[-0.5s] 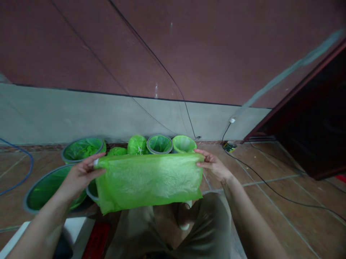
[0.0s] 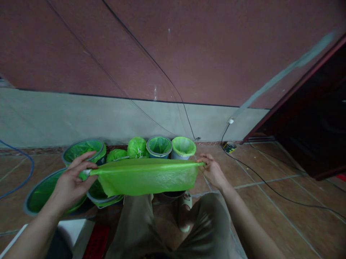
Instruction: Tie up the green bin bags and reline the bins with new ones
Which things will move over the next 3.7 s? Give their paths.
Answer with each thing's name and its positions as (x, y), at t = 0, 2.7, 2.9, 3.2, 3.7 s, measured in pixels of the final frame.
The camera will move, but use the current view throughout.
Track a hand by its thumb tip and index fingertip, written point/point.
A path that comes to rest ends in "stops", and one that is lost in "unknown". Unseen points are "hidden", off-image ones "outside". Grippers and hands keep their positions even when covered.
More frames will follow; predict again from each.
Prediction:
green plastic bin bag: (147, 177) (156, 172) (166, 175) (175, 177) (171, 179)
left hand: (100, 174)/(97, 171) (142, 164)/(138, 166) (165, 167)/(163, 169) (172, 174)/(174, 174) (170, 177)/(172, 170)

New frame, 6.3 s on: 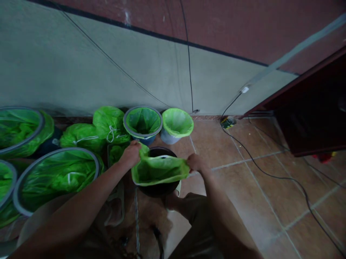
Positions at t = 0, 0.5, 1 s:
left hand: (136, 155)/(142, 151) (140, 159)/(142, 149) (142, 150)/(142, 148)
right hand: (183, 169)/(184, 174) (180, 157)/(179, 152) (166, 153)/(166, 152)

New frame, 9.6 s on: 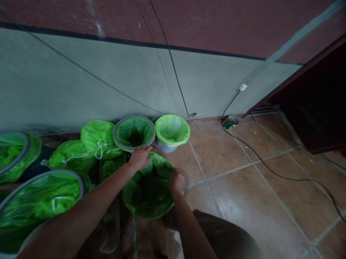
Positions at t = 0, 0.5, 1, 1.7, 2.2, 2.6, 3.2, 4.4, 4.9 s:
green plastic bin bag: (149, 186) (149, 188) (150, 189) (149, 189) (148, 190) (147, 189) (149, 191) (146, 189) (143, 190)
dark brown round bin: (149, 188) (149, 190) (150, 191) (149, 191) (149, 192) (148, 192) (149, 193) (146, 191) (143, 192)
left hand: (149, 159)/(152, 149) (146, 160)/(148, 159) (140, 165)/(142, 168) (138, 165)/(139, 164) (129, 180)/(128, 179) (138, 152)/(137, 156) (141, 165)/(140, 164) unknown
right hand: (175, 173)/(172, 172) (170, 155)/(168, 156) (166, 165)/(164, 164) (155, 155)/(153, 156) (156, 163)/(153, 165) (152, 155)/(152, 157) (150, 160)/(150, 163) (158, 162)/(157, 162) (149, 157)/(146, 156)

